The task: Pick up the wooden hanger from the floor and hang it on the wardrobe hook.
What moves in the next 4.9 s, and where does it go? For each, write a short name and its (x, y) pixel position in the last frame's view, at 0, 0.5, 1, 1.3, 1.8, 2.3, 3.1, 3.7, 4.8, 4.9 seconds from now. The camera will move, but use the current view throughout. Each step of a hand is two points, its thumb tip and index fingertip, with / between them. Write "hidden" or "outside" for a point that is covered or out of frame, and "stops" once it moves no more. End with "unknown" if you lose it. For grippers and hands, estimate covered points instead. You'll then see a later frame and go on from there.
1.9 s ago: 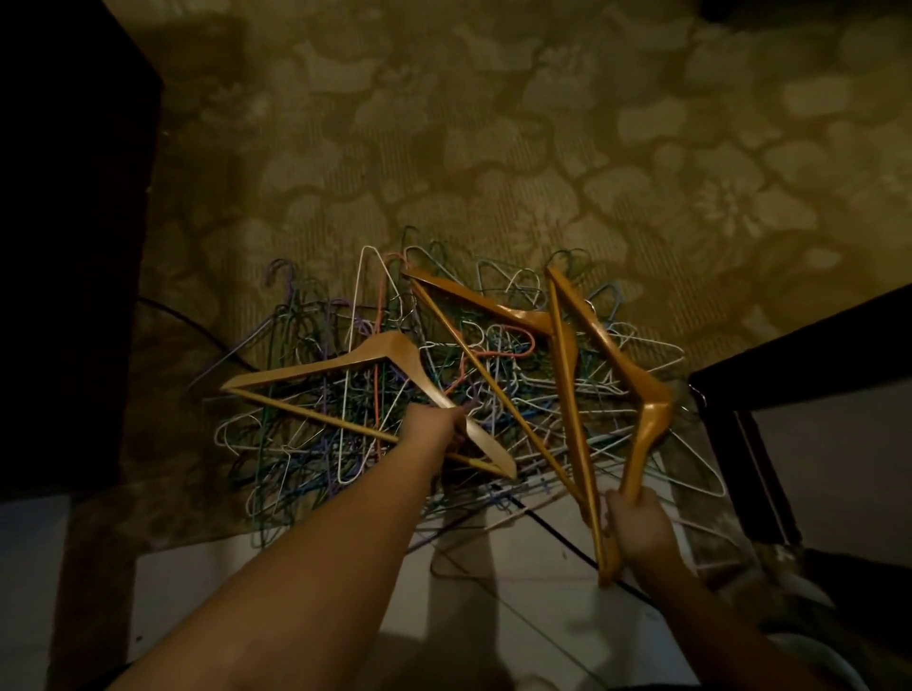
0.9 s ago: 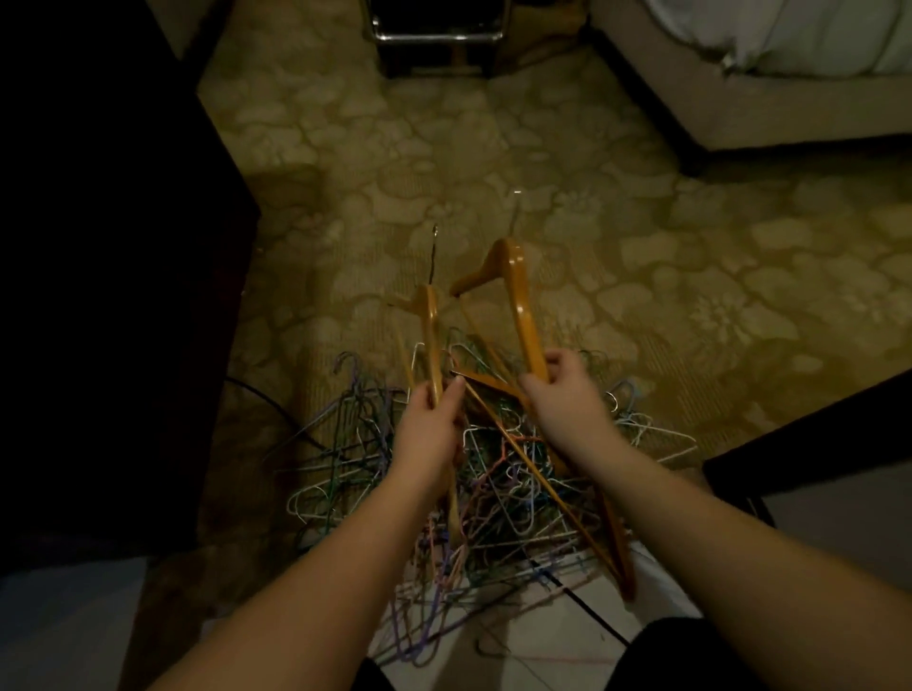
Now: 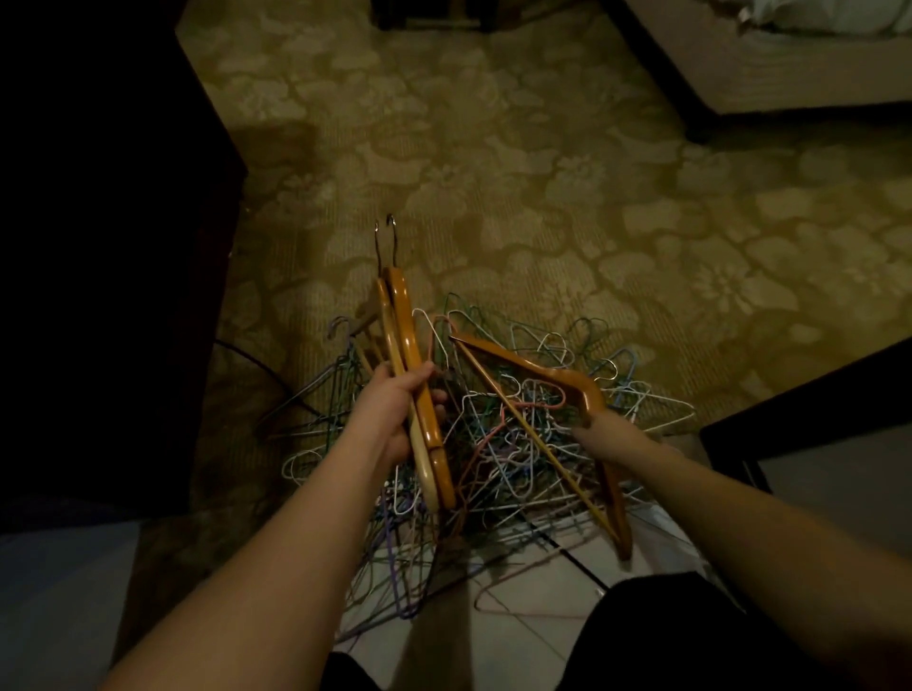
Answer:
pale wooden hanger: (395, 356) (380, 376) (240, 437) outside hidden hidden hidden hidden hidden hidden
glossy orange wooden hanger: (410, 349) (397, 369) (279, 417) outside hidden hidden hidden hidden hidden hidden
brown wooden hanger: (573, 395) (576, 391) (652, 369) (696, 347) hidden hidden hidden hidden hidden hidden
left hand: (433, 367)/(425, 363) (413, 389)/(406, 384) (294, 472)/(289, 455) outside unknown
right hand: (569, 426)/(575, 438) (606, 484)/(612, 494) (709, 520)/(722, 536) outside unknown

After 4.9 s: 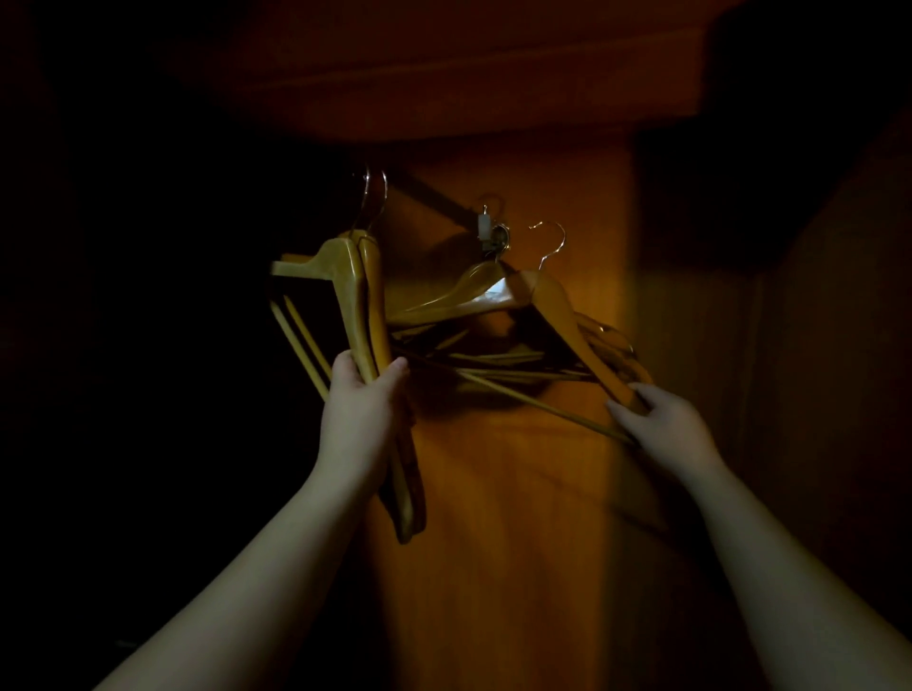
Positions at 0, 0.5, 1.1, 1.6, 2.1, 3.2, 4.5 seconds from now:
pale wooden hanger: (346, 302) (347, 295) (356, 309) (356, 316) (349, 331) (333, 375) (344, 297)
glossy orange wooden hanger: (375, 299) (375, 295) (384, 309) (383, 316) (372, 331) (352, 367) (518, 307)
brown wooden hanger: (532, 302) (504, 284) (493, 294) (496, 295) (497, 294) (481, 290) (481, 290)
left hand: (398, 353)/(383, 348) (397, 343)/(384, 343) (404, 351)/(390, 353) (401, 359)/(387, 356) (393, 370)/(378, 368) (387, 432)/(374, 428) (369, 338)/(382, 357)
right hand: (609, 404)/(612, 397) (590, 360)/(595, 357) (581, 356)/(599, 345) (582, 344)/(603, 333) (574, 352)/(597, 343) (342, 386)/(355, 395) (540, 338)/(558, 303)

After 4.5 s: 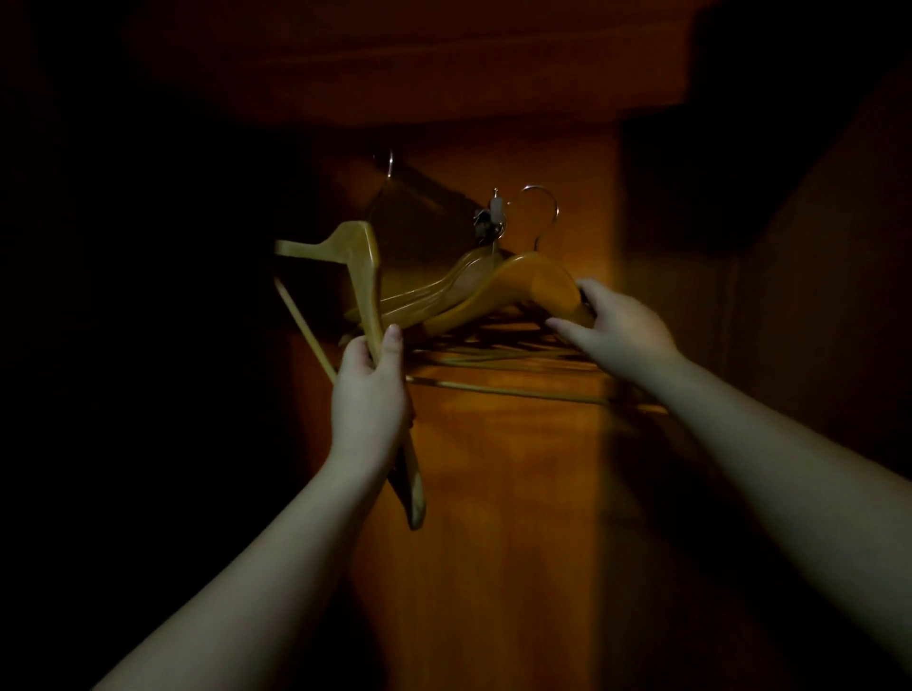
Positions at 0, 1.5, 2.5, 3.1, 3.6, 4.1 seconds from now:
pale wooden hanger: (362, 285) (389, 275) (391, 295) (399, 314) (393, 344) (519, 280)
glossy orange wooden hanger: (530, 292) (496, 281) (492, 288) (503, 285) stops
left hand: (391, 325)/(400, 345) (413, 318)/(420, 338) (415, 333)/(426, 354) (418, 351)/(433, 361) (464, 375)/(484, 395) (412, 300)/(393, 282)
right hand: (550, 322)/(564, 288) (518, 296)/(533, 275) (514, 308)/(534, 279) (494, 324)/(502, 321) (499, 407)/(499, 403) (628, 348)/(619, 353)

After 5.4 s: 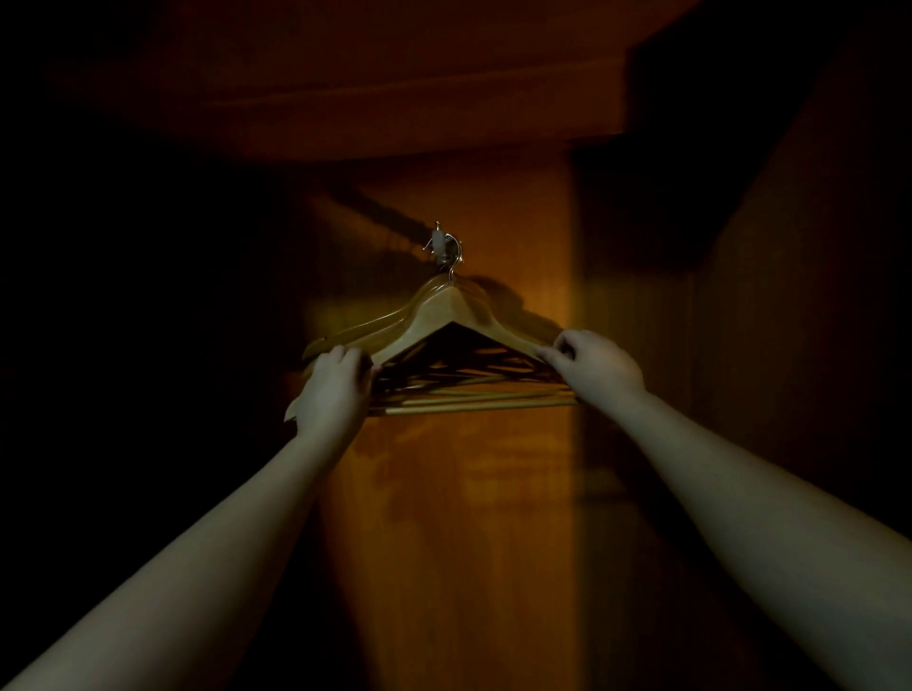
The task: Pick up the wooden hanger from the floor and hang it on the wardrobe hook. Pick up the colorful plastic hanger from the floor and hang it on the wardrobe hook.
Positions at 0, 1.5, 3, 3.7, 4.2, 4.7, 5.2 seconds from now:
left hand: (374, 364)/(365, 357) (387, 343)/(364, 344) outside unknown
right hand: (538, 346)/(555, 357) (523, 348)/(539, 317) unknown

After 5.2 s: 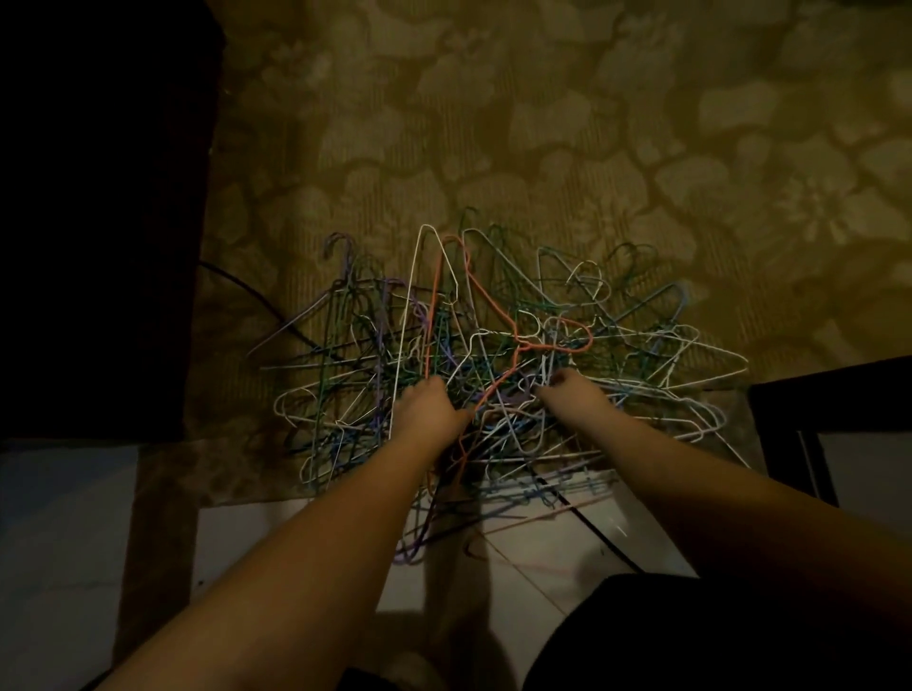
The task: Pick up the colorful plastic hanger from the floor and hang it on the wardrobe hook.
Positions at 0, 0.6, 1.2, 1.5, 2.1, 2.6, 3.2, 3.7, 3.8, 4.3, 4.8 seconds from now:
bunch of colorful thin hangers: (463, 339) (466, 328) (474, 310) (481, 285) (419, 271) (388, 227) (396, 198) (385, 173) (381, 169) (295, 140) hidden
green wire hanger: hidden hidden hidden hidden hidden (603, 306) (603, 306) (631, 293) (632, 292) (679, 211) hidden
left hand: (474, 406)/(438, 384) (473, 413)/(464, 409) (486, 371)/(490, 372) (520, 332)/(500, 337) (458, 300)/(479, 311) (401, 259)/(400, 251) (413, 251)/(404, 248) (406, 216)/(392, 217) (403, 213)/(385, 216) (243, 120)/(213, 92) unknown
right hand: (536, 387)/(552, 380) (544, 382)/(552, 382) (533, 382)/(537, 381) (531, 345)/(525, 349) (530, 297)/(525, 311) (560, 365)/(574, 360) (597, 350)/(612, 358) (630, 290)/(634, 314) (621, 284)/(634, 286) (638, 240)/(687, 192) unknown

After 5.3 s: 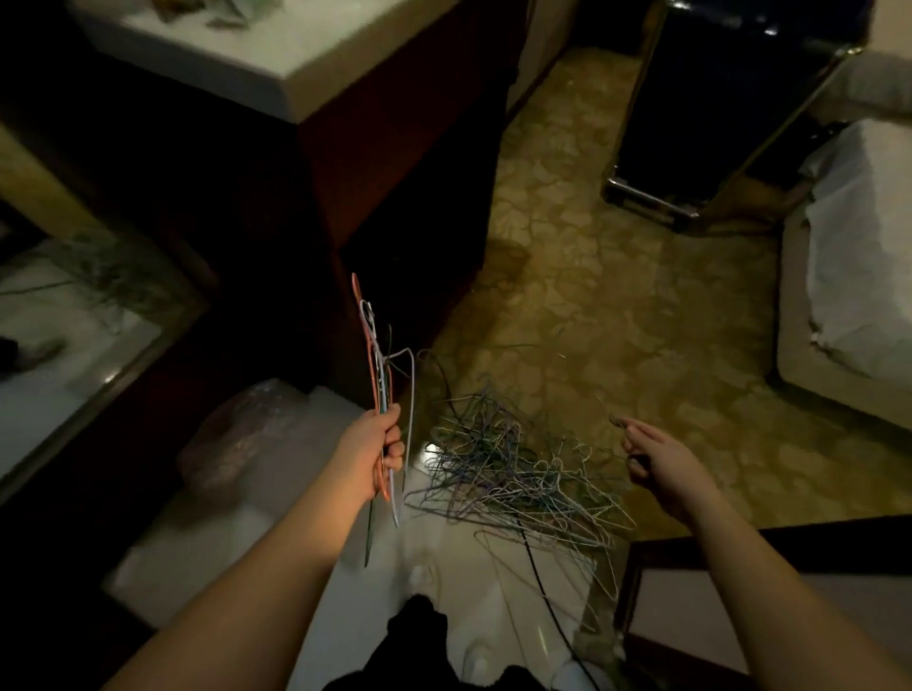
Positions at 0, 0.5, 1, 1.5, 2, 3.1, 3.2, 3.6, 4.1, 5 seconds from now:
bunch of colorful thin hangers: (382, 392) (147, 633) outside hidden hidden hidden hidden hidden hidden hidden
green wire hanger: (570, 420) (375, 537) outside outside hidden hidden hidden hidden hidden hidden
left hand: (400, 412)/(393, 420) (202, 641)/(201, 659) outside unknown
right hand: (629, 434)/(613, 421) (513, 495)/(489, 498) outside outside unknown

